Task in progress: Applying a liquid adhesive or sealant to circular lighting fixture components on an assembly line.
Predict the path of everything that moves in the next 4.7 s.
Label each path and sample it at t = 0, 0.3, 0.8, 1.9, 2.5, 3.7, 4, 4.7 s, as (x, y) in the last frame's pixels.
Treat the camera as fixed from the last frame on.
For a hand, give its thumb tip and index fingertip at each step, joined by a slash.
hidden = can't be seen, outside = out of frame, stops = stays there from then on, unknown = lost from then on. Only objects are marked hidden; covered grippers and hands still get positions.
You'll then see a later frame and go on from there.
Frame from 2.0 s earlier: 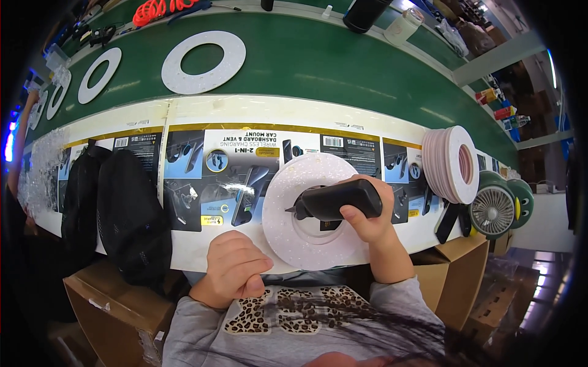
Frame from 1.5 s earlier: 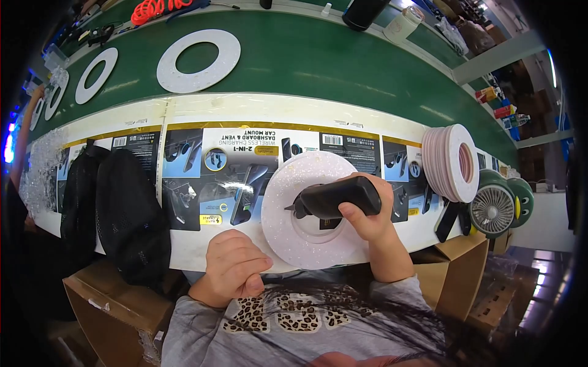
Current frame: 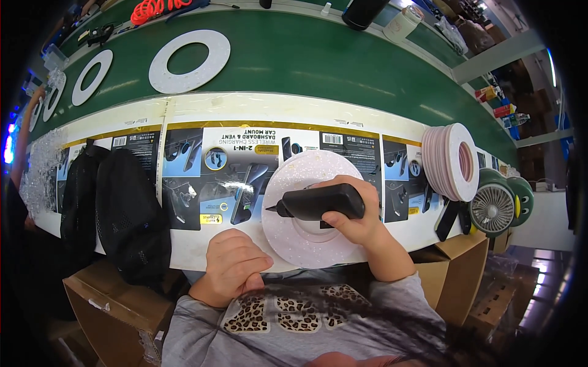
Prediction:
black glue bottle with nozzle: (321, 203) (321, 202) (326, 209) (318, 213) (332, 193) (337, 202) (336, 200) (340, 196)
left hand: (268, 270)/(267, 260) (268, 270)/(266, 260) (265, 280)/(265, 266) (267, 275)/(265, 263) (199, 143)/(188, 127) (226, 87)/(227, 72) stops
right hand: (319, 223)/(316, 191) (319, 221)/(317, 190) (322, 228)/(321, 197) (319, 232)/(314, 199) (334, 197)/(332, 185) (336, 205)/(335, 196) (334, 203)/(334, 195) (343, 198)/(340, 190)

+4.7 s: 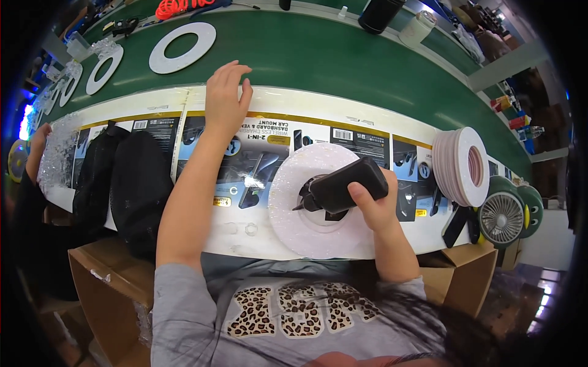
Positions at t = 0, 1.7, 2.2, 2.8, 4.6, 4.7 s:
black glue bottle with nozzle: (345, 186) (348, 196) (350, 201) (351, 201) (341, 216) (344, 215)
right hand: (347, 187)/(345, 181) (344, 191)/(342, 189) (345, 203)/(344, 199) (347, 202)/(346, 197) (337, 228)/(337, 214) (341, 222)/(340, 209)

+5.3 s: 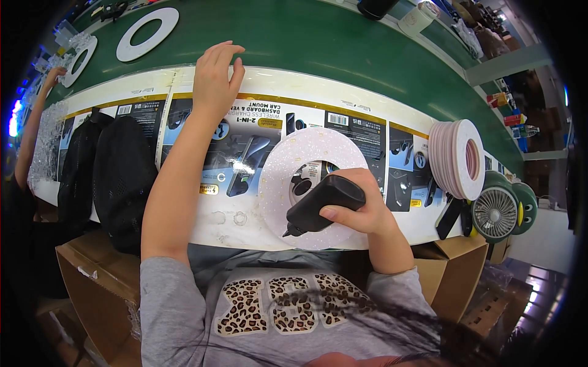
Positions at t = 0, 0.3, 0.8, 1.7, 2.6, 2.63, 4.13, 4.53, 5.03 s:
black glue bottle with nozzle: (325, 204) (325, 204) (330, 196) (364, 159) (374, 149) (375, 149) (367, 136) (373, 138) (378, 136)
white ring plate: (314, 188) (314, 188) (314, 188) (337, 178) (315, 31) (319, 27) (302, 6) stops
left hand: (238, 59)/(241, 50) (238, 59)/(241, 50) (237, 60)/(240, 50) (300, 153)/(300, 130) (275, 75)/(280, 70) (276, 75)/(282, 69) (273, 78)/(277, 71) stops
right hand: (321, 220)/(325, 200) (320, 221)/(324, 201) (328, 201)/(321, 189) (391, 134)/(366, 125) (399, 129)/(376, 123) (400, 129)/(377, 122) (369, 132)/(370, 132) (373, 133)/(373, 131) (380, 130)/(380, 133)

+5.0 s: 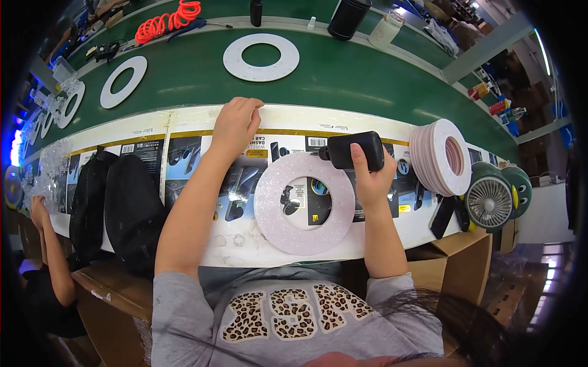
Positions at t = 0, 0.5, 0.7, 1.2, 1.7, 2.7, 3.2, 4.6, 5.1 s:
black glue bottle with nozzle: (353, 151) (351, 150) (361, 153) (354, 159) (352, 158) (342, 161) (352, 163) (327, 179) (318, 181)
right hand: (352, 146)/(355, 149) (351, 144)/(354, 148) (362, 146)/(364, 149) (353, 151)/(356, 155) (351, 150)/(355, 154) (342, 156)/(345, 157) (352, 159)/(354, 158) (328, 176)/(331, 172) (315, 184)/(318, 174)

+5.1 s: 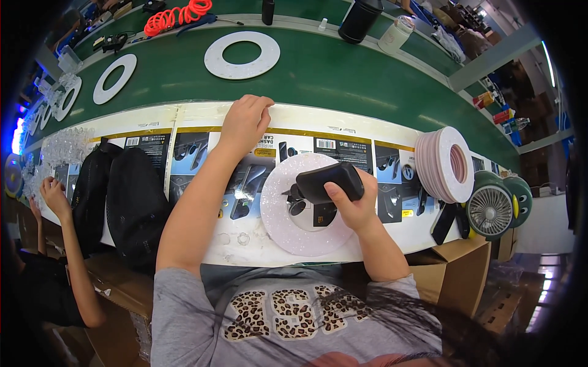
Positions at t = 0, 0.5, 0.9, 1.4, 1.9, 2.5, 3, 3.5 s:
black glue bottle with nozzle: (326, 183) (334, 178) (317, 182) (315, 183) (319, 180) (321, 172) (320, 172) (382, 154)
right hand: (322, 186)/(325, 176) (334, 180)/(335, 173) (313, 189)/(320, 174) (312, 187)/(317, 175) (317, 184)/(322, 173) (321, 173)/(325, 167) (318, 174)/(322, 165) (395, 148)/(391, 142)

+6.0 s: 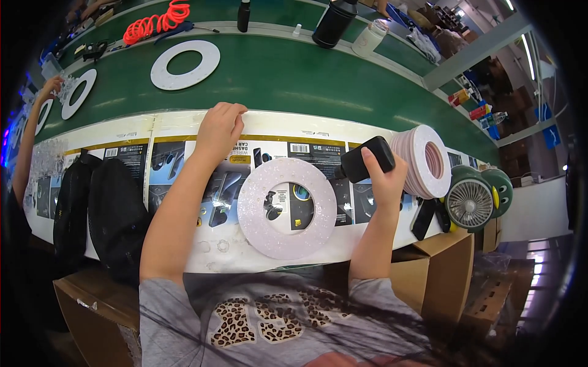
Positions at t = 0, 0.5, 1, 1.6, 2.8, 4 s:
black glue bottle with nozzle: (366, 161) (371, 169) (359, 178) (364, 175) (368, 165) (376, 136)
white ring plate: (288, 208) (288, 208) (288, 208) (288, 208) (288, 208) (319, 80)
left hand: (239, 117)/(243, 112) (239, 117)/(243, 112) (238, 117)/(242, 112) (238, 117)/(242, 112) (236, 114)/(240, 108) (283, 63)/(255, 38)
right hand: (365, 150)/(366, 156) (371, 161)/(372, 164) (355, 171)/(356, 172) (361, 168)/(362, 171) (370, 152)/(371, 154) (398, 131)/(383, 131)

